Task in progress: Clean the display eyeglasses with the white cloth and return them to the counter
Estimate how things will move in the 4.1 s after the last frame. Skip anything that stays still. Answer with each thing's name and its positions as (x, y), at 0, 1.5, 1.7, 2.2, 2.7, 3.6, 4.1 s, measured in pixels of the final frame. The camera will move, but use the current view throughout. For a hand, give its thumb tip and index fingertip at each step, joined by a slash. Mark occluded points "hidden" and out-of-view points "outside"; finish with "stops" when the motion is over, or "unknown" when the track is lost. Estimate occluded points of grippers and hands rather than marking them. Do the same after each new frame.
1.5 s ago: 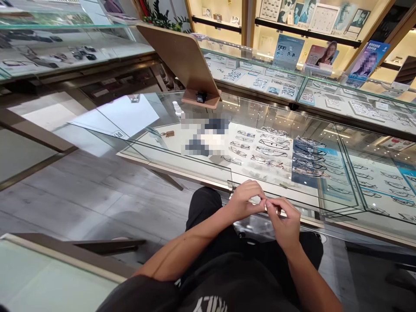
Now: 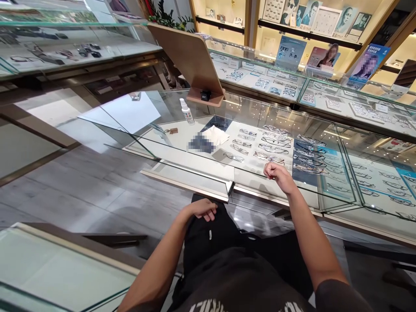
white display case drawer: (190, 178) (190, 189) stops
left hand: (223, 205)/(216, 204) (235, 200)/(235, 203) (238, 200)/(235, 204) (256, 191)/(255, 192) (287, 192)/(278, 191) (273, 183)/(268, 182) (273, 182)/(265, 181)
right hand: (269, 172)/(272, 176) (235, 198)/(236, 205) (235, 197)/(235, 204) (257, 187)/(254, 194) (281, 187)/(277, 192) (272, 181)/(267, 185) (270, 179)/(265, 184)

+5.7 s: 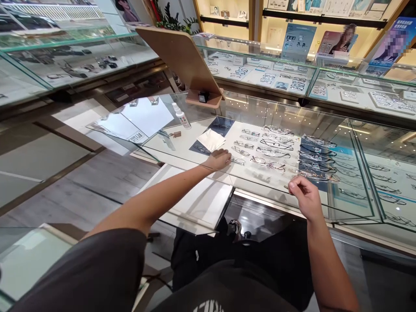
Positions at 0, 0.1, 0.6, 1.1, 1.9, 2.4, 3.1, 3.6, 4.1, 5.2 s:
white cleaning cloth: (211, 140) (211, 140) (211, 140) (211, 140) (248, 194) (415, 188) (375, 188) (376, 192) stops
thin metal eyeglasses: (237, 160) (237, 160) (242, 156) (227, 162) (228, 177) (247, 148) (245, 152) (237, 151) stops
thin metal eyeglasses: (242, 153) (242, 153) (242, 153) (242, 153) (242, 153) (242, 153) (242, 153) (242, 153) (242, 153) (225, 178)
left hand: (228, 162)/(227, 162) (230, 160)/(232, 159) (236, 158)/(236, 159) (225, 166)/(224, 165) (218, 174)/(223, 173) (238, 148)/(239, 147) (237, 153)/(238, 153) (217, 178)/(217, 177) (241, 150)/(243, 148) unknown
right hand: (290, 180)/(292, 190) (287, 181)/(291, 193) (284, 180)/(288, 192) (265, 176)/(267, 180) (257, 189)/(248, 183) (401, 184)/(395, 180) (364, 189)/(362, 189) (367, 194)/(366, 194) (371, 201)/(372, 203) (365, 196)/(364, 197)

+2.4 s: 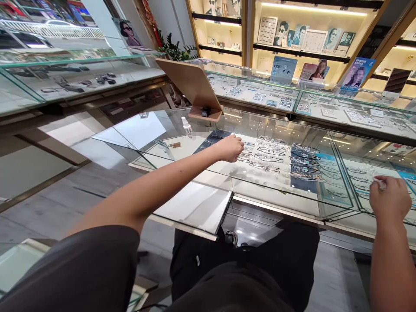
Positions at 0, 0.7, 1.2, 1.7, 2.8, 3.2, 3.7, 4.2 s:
white cleaning cloth: (380, 183) (353, 186) (355, 190) (358, 193) (354, 191) (352, 188) stops
thin metal eyeglasses: (241, 156) (241, 156) (241, 156) (241, 156) (225, 182) (217, 196) (243, 142) (243, 146)
left hand: (235, 157)/(236, 156) (235, 161)/(235, 161) (214, 187)/(214, 186) (236, 160)/(238, 158) unknown
right hand: (372, 181)/(368, 179) (346, 189)/(345, 189) (349, 193)/(348, 194) (352, 198)/(353, 201) (347, 194)/(347, 196) (345, 190)/(344, 192) stops

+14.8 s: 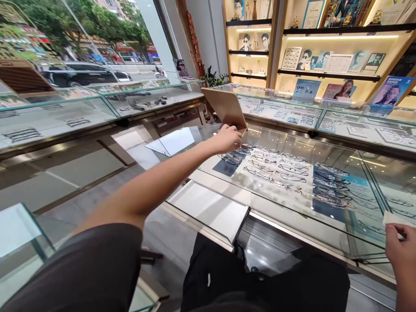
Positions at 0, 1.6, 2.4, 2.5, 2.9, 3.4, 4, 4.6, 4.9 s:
white cleaning cloth: (395, 222) (399, 221) (397, 220) (396, 221) (395, 222) (391, 221) (385, 220) outside (315, 144)
white display case drawer: (208, 209) hidden (214, 191) (215, 188) stops
thin-rimmed eyeglasses with tag: (333, 200) (333, 200) (333, 200) (333, 200) (333, 200) (333, 200) (332, 199) (316, 146) (312, 134)
right hand: (391, 222)/(388, 227) (393, 223)/(393, 230) (390, 223)/(390, 229) (389, 224)/(388, 229) (386, 225)/(385, 225) (383, 223)/(379, 224) (378, 223)/(376, 222) outside (319, 132)/(323, 134)

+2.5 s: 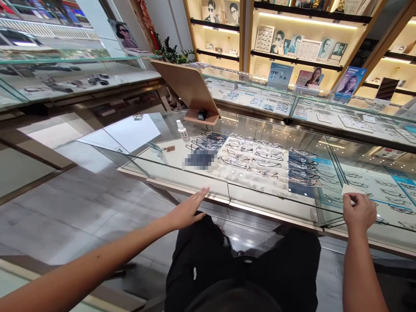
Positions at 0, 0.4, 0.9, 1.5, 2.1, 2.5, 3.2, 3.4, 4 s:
white cleaning cloth: (351, 191) (350, 192) (348, 191) (343, 191) (411, 163) (289, 129) (271, 128) (267, 128) (271, 134)
thin-rimmed eyeglasses with tag: (304, 180) (304, 180) (304, 180) (305, 180) (288, 130) (285, 119) (282, 126) (279, 123) (297, 124)
left hand: (203, 212)/(209, 188) (209, 208)/(210, 183) (243, 209)/(241, 211) (300, 179)/(299, 179) (286, 124)/(283, 125) (288, 113)/(285, 117) (281, 130)/(275, 134) (277, 126)/(272, 131) (282, 134)/(275, 139)
right hand: (346, 194)/(345, 198) (344, 195)/(343, 195) (342, 194)/(340, 195) (338, 194)/(338, 193) (396, 150)/(398, 152) (292, 117)/(296, 119) (282, 131)/(281, 136) (290, 128)/(288, 133) (293, 135)/(301, 125)

